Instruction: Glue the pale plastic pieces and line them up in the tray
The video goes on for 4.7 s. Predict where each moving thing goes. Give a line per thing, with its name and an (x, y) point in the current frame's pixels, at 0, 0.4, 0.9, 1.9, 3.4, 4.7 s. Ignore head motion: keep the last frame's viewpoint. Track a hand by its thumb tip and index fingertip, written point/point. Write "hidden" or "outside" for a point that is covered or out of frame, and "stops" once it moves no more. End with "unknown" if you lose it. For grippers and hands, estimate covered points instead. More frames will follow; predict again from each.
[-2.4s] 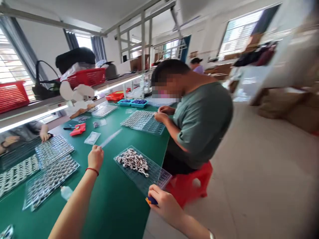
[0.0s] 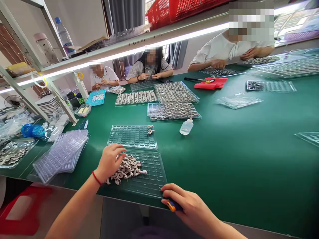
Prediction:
blue and orange utility knife: (172, 205) (198, 161) (212, 156) stops
translucent glue bottle: (186, 127) (186, 127) (189, 125) (173, 198) (180, 222) (190, 230)
pale plastic piece: hidden hidden hidden (151, 203) (144, 199) (144, 199)
left hand: (125, 156)/(128, 153) (139, 181)/(143, 177) (144, 172)/(146, 171) (152, 204)/(154, 205) (140, 201)/(144, 198) (141, 203)/(145, 200)
right hand: (165, 199)/(164, 201) (191, 164)/(192, 163) (184, 124)/(186, 123) (171, 206)/(172, 191) (179, 226)/(172, 203) (183, 231)/(178, 208)

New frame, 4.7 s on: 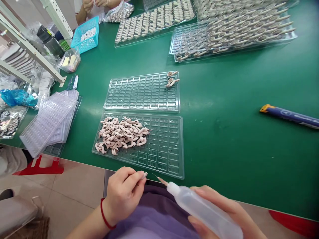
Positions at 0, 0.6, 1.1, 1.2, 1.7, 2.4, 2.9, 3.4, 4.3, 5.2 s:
blue and orange utility knife: (290, 116) (290, 116) (290, 116) (290, 116) (290, 116) (290, 116) (290, 116) (283, 110) (298, 109) (299, 108)
translucent glue bottle: (203, 210) (171, 211) (169, 208) (169, 208) (168, 208) (229, 186) (227, 135) (220, 131) stops
pale plastic piece: (145, 175) (153, 188) (154, 186) (154, 186) (155, 185) (159, 190) (172, 174) (170, 80) (166, 82) (167, 81)
left hand: (140, 179)/(146, 176) (159, 188)/(157, 194) (159, 188)/(158, 194) (159, 187)/(159, 193) (159, 186)/(158, 191) (161, 194)/(162, 193) (175, 179)/(169, 178) (165, 85)/(170, 86) (165, 80)/(161, 84) (167, 80)/(159, 85)
right hand: (192, 210)/(194, 191) (174, 197)/(165, 195) (174, 195)/(164, 193) (173, 194)/(164, 193) (173, 194)/(163, 193) (203, 186)/(206, 170) (231, 143)/(227, 123) (264, 113)/(251, 104) (273, 113)/(262, 107) (274, 113)/(263, 107)

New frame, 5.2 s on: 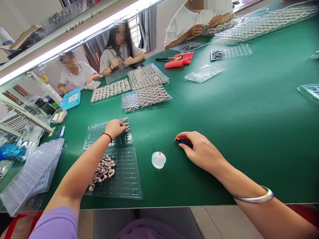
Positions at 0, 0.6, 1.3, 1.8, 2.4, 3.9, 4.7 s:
blue and orange utility knife: (184, 141) (185, 140) (166, 151) (162, 151) (162, 151) (185, 163) (185, 163)
translucent glue bottle: (159, 159) (159, 159) (159, 159) (159, 159) (159, 159) (131, 172) (135, 174)
pale plastic piece: (127, 128) (127, 131) (122, 139) stops
left hand: (127, 127)/(124, 130) (127, 132)/(125, 134) (115, 195)/(115, 201) unknown
right hand: (182, 143)/(177, 140) (181, 142)/(177, 138) (163, 145)/(177, 161) (160, 144)/(173, 159) (160, 143)/(169, 160) (121, 180)/(125, 170) (123, 182)/(128, 175)

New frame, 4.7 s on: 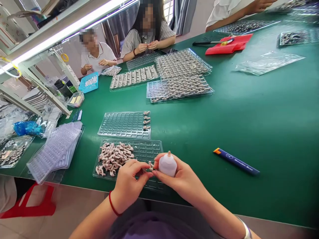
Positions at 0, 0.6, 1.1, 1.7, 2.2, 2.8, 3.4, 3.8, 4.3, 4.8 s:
translucent glue bottle: (167, 165) (166, 166) (176, 190) (185, 199) (189, 205) (193, 208) (183, 202) (181, 211) (180, 214) (179, 214)
pale plastic piece: (149, 167) (142, 171) (150, 189) (157, 199) (161, 207) (164, 212) (145, 196) (142, 191) stops
left hand: (150, 173)/(152, 170) (142, 173)/(144, 167) (148, 190)/(148, 186) (156, 204)/(162, 202) (165, 209)/(167, 214) (168, 215)/(171, 218) (141, 199)/(146, 194) (139, 196)/(143, 190) stops
right hand: (152, 171)/(156, 165) (154, 170)/(155, 164) (160, 190)/(161, 182) (164, 200)/(166, 193) (167, 205)/(171, 200) (169, 210)/(174, 204) (179, 209)/(179, 187) (179, 216)/(174, 198) (177, 219)/(171, 201) (177, 219)/(169, 201)

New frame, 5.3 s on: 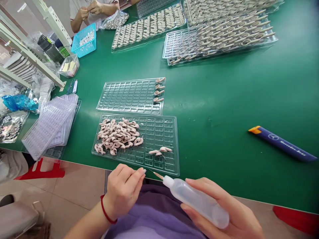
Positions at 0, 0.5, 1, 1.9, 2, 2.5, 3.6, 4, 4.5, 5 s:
translucent glue bottle: (196, 201) (183, 188) (202, 208) (168, 203) (168, 203) (168, 203) (166, 204) (170, 210) (197, 223) (200, 228)
pale plastic piece: (144, 171) (156, 186) (155, 186) (152, 184) (152, 184) (153, 183) (153, 183) (155, 185) (159, 193) (161, 194)
left hand: (139, 174)/(144, 170) (154, 190)/(158, 186) (153, 190)/(156, 186) (157, 185)/(157, 192) (158, 186)/(158, 192) (158, 184)/(157, 191) (158, 184)/(158, 189) (160, 188)/(160, 193) (157, 196)/(161, 193) (156, 196)/(162, 193)
right hand: (187, 200)/(188, 183) (165, 183)/(172, 173) (180, 198)/(185, 188) (174, 193)/(161, 188) (173, 192)/(161, 188) (172, 191)/(160, 188) (172, 193)/(159, 191) (171, 197)/(162, 193) (178, 204)/(179, 198) (179, 207)/(181, 201)

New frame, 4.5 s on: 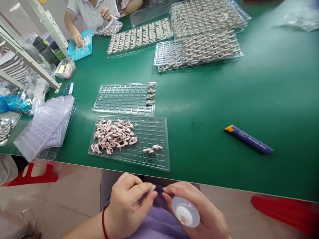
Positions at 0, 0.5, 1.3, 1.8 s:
translucent glue bottle: (185, 212) (188, 216) (171, 226) (202, 222)
left hand: (151, 191)/(154, 187) (150, 190)/(155, 187) (152, 191)/(155, 194) (151, 191)/(156, 193)
right hand: (169, 197)/(170, 191) (170, 199)/(171, 192) (166, 209)/(160, 204) (177, 196)/(183, 198)

